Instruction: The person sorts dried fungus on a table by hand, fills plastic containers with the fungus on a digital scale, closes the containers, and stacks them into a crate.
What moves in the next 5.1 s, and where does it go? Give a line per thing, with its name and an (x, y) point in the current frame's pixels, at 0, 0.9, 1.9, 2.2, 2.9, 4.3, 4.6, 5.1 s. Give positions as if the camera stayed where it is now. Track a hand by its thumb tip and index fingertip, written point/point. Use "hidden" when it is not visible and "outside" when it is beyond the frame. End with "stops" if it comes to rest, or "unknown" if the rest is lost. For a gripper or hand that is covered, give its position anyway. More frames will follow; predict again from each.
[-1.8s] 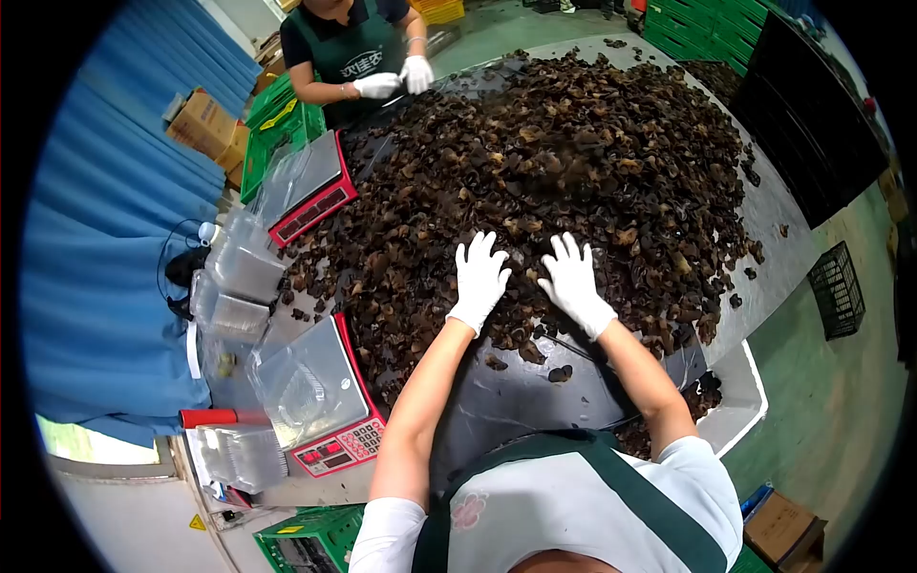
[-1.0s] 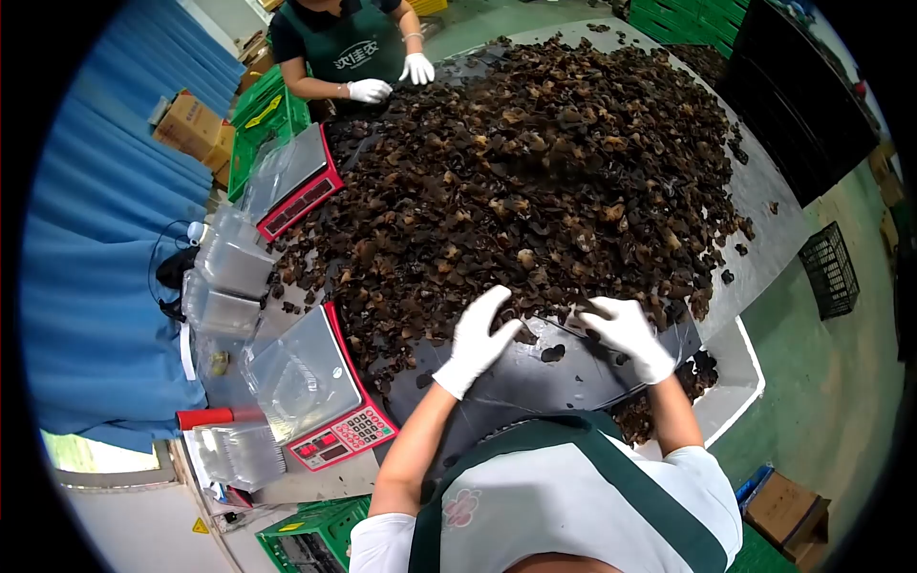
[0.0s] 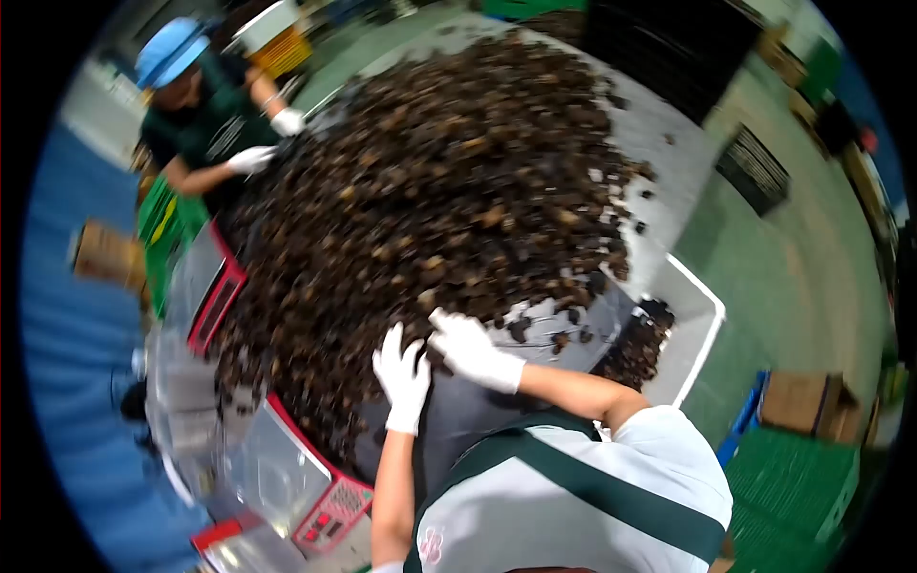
left hand: (424, 358)/(419, 342) (405, 362)/(373, 337) (441, 442)/(424, 424) (421, 444)/(395, 429) (436, 441)/(393, 417) (451, 457)/(404, 427) (445, 444)/(407, 412) (454, 424)/(435, 387)
right hand: (442, 348)/(442, 338) (411, 368)/(401, 333) (478, 425)/(466, 408) (428, 382)/(420, 368) (592, 340)/(587, 315) (466, 440)/(422, 405) (451, 434)/(417, 400) (465, 410)/(446, 380)

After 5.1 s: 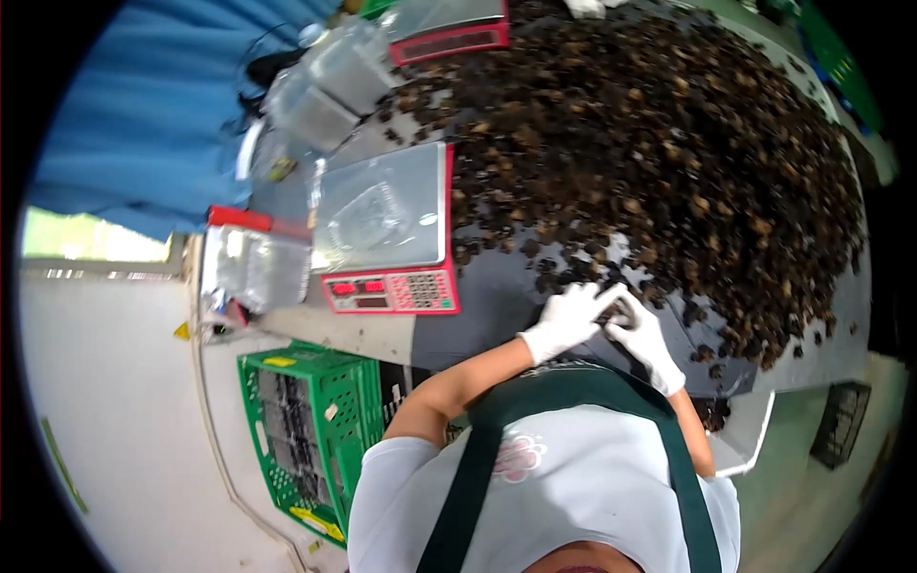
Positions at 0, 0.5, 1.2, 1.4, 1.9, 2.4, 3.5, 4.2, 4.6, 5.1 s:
clear plastic clamshell container: (362, 218) (362, 218) (362, 218) (362, 218) (362, 218) (374, 217) (403, 225) (350, 205) (362, 223) (364, 224)
left hand: (592, 327)/(616, 285) (590, 317)/(597, 298) (567, 307)/(571, 288) (569, 311)/(572, 285) (533, 292)/(518, 248) (391, 262)/(398, 240) (380, 332)/(378, 320) (336, 284)/(337, 271) (361, 283)/(346, 255) (259, 297)/(251, 292)
right hand: (609, 325)/(618, 288) (624, 323)/(636, 282) (616, 315)/(623, 279) (614, 314)/(621, 277) (607, 312)/(611, 281) (583, 326)/(587, 299) (505, 332)/(502, 306) (470, 309)/(470, 288) (465, 302)/(467, 284) (469, 294)/(481, 269)

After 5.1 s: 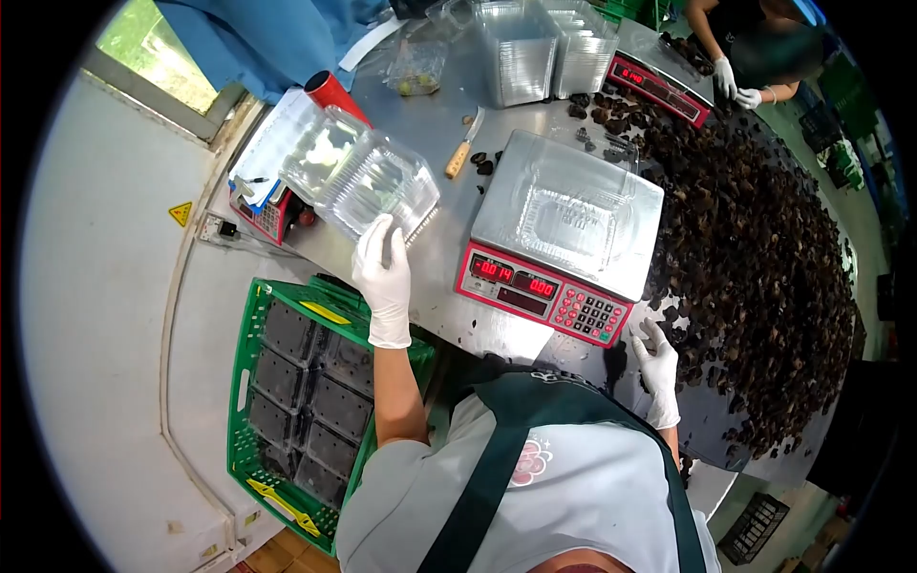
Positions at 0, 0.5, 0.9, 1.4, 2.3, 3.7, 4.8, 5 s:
clear plastic clamshell container: (569, 218) (569, 218) (569, 218) (569, 218) (569, 218) (763, 241) (782, 309) (780, 295)
closed plastic container of fungus: (269, 420) (269, 420) (269, 420) (269, 420) (269, 420) (253, 450) (534, 221) (534, 221)
left hand: (396, 232)/(388, 220) (406, 233)/(401, 222) (408, 233)/(403, 222) (410, 238)/(405, 226) (383, 253)/(375, 245) (258, 462)/(263, 457) (419, 209)/(404, 196) (410, 210)/(396, 198)
right hand: (635, 338)/(647, 319) (616, 332)/(632, 311) (607, 332)/(620, 314) (608, 329)/(618, 315) (632, 317)/(644, 301) (744, 297)/(755, 280) (756, 335)/(767, 320) (756, 331)/(768, 316)

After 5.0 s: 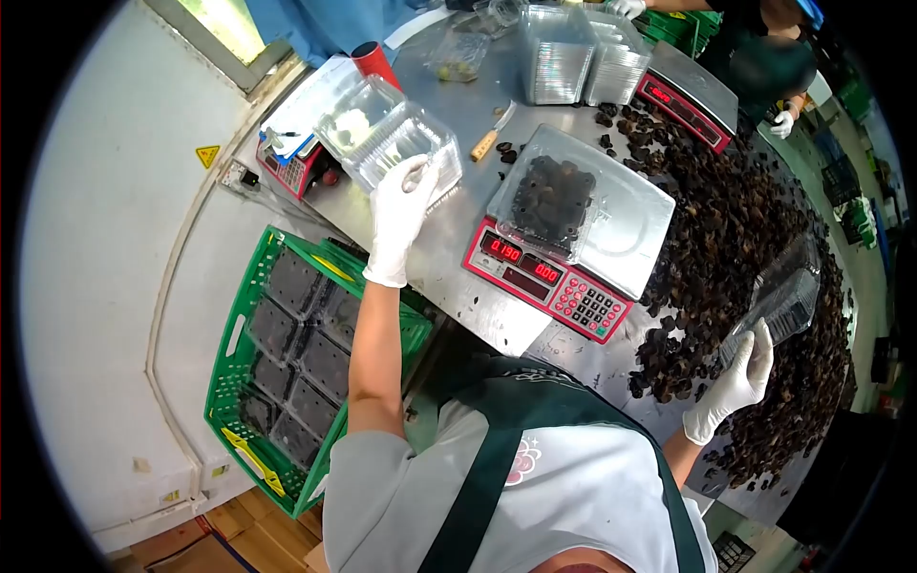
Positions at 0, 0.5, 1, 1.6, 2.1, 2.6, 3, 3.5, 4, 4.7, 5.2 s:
clear plastic clamshell container: (777, 305) (776, 303) (766, 285) (723, 219) (726, 224) (740, 246) (755, 253) (764, 278) (700, 196) (601, 206) (591, 203)
closed plastic container of fungus: (550, 202) (550, 202) (551, 203) (229, 357) (252, 386) stops
closed plastic container of fungus: (272, 328) (272, 328) (272, 328) (272, 328) (268, 328) (256, 301) (518, 201) (541, 198) (545, 198) (261, 327) (268, 338)
left hand: (436, 171)/(424, 161) (480, 177)/(462, 164) (548, 222)/(515, 212) (228, 373)/(228, 383) (275, 331)/(261, 347) (262, 320)/(253, 306) (497, 196)/(473, 170) (479, 174)/(461, 157) (528, 212)/(499, 204) (267, 342)/(258, 353) (359, 249)/(347, 239)
right hand: (750, 336)/(763, 323) (749, 337)/(760, 324) (742, 330)/(753, 317) (708, 276)/(716, 258) (702, 280)/(714, 260) (712, 289)/(725, 269) (724, 321)/(737, 304) (727, 310)/(741, 296) (666, 246)/(668, 228) (612, 267)/(612, 245) (592, 267)/(585, 255)

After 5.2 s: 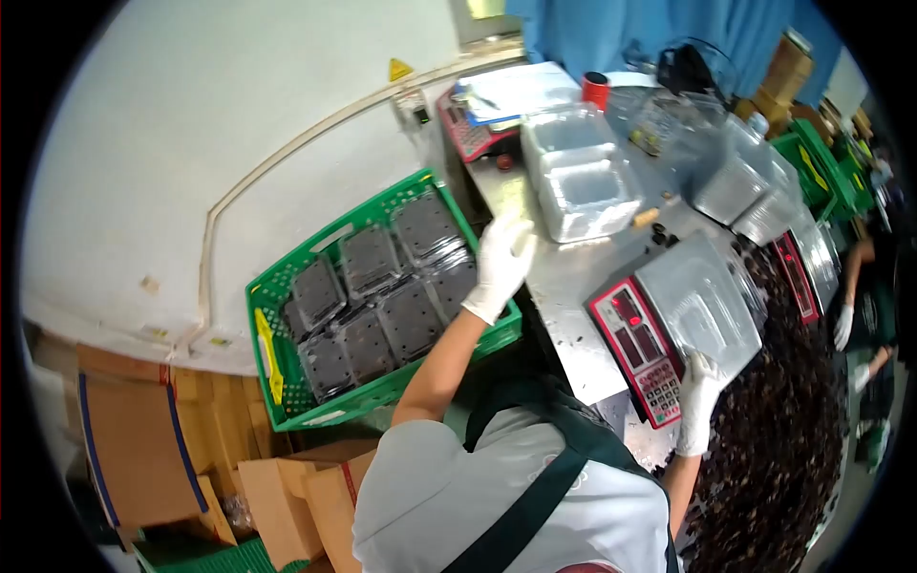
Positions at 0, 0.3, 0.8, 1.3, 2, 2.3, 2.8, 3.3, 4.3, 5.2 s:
handful of dried fungus: hidden hidden hidden hidden hidden (685, 490) (696, 483) (719, 318) (699, 316) (699, 316)
left hand: (530, 239)/(526, 226) (678, 362)/(689, 351) (639, 488)/(685, 463) (690, 488)/(732, 458) (656, 497)/(700, 483) (673, 507)/(703, 510) (700, 485)/(713, 484) (733, 337)/(742, 329) (652, 502)/(681, 499) (651, 486)/(685, 477)
right hand: (690, 362)/(689, 350) (702, 396)/(718, 381) (655, 497)/(691, 509) (689, 491)/(722, 496) (667, 514)/(694, 509) (669, 510)/(699, 507) (670, 513)/(693, 510) (682, 514)/(702, 510) (672, 508)/(681, 503) (667, 494)/(687, 483)

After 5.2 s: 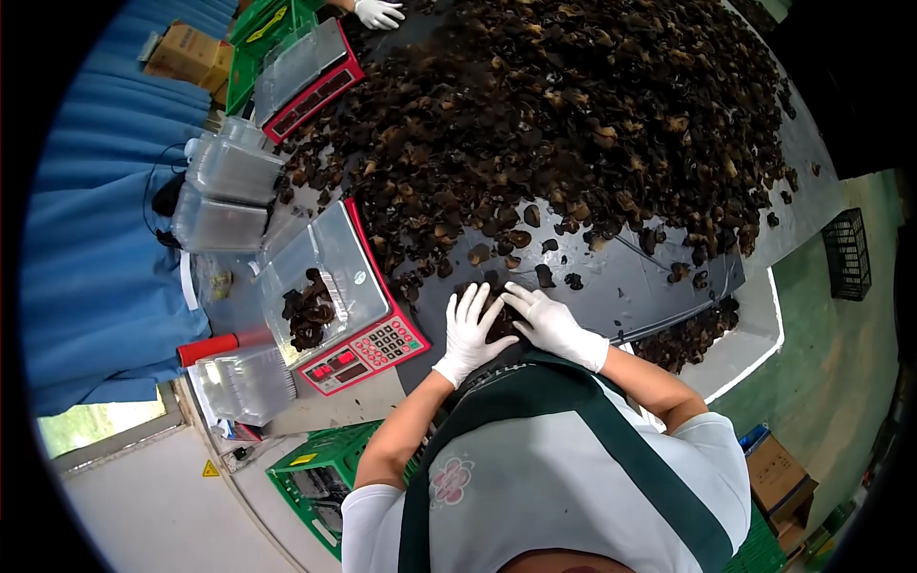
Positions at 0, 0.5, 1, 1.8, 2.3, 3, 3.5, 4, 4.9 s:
handful of dried fungus: (500, 308) (515, 296) (345, 309) hidden hidden hidden hidden hidden hidden
handful of dried fungus: hidden hidden hidden hidden (509, 277) (529, 317) (516, 296) (489, 302) (274, 329)
left hand: (509, 336)/(498, 297) (507, 313)/(519, 290) (352, 296)/(343, 291) (508, 297)/(491, 257) (507, 282)/(505, 267) (538, 325)/(534, 313) (510, 280)/(522, 269) (478, 271)/(500, 259) (267, 313)/(251, 308)
right hand: (517, 324)/(507, 294) (551, 300)/(552, 259) (547, 293)/(543, 260) (525, 312)/(519, 296) (608, 169)/(631, 133) (554, 268)/(558, 253) (546, 246)/(539, 229) (483, 317)/(474, 272) (559, 276)/(554, 269)

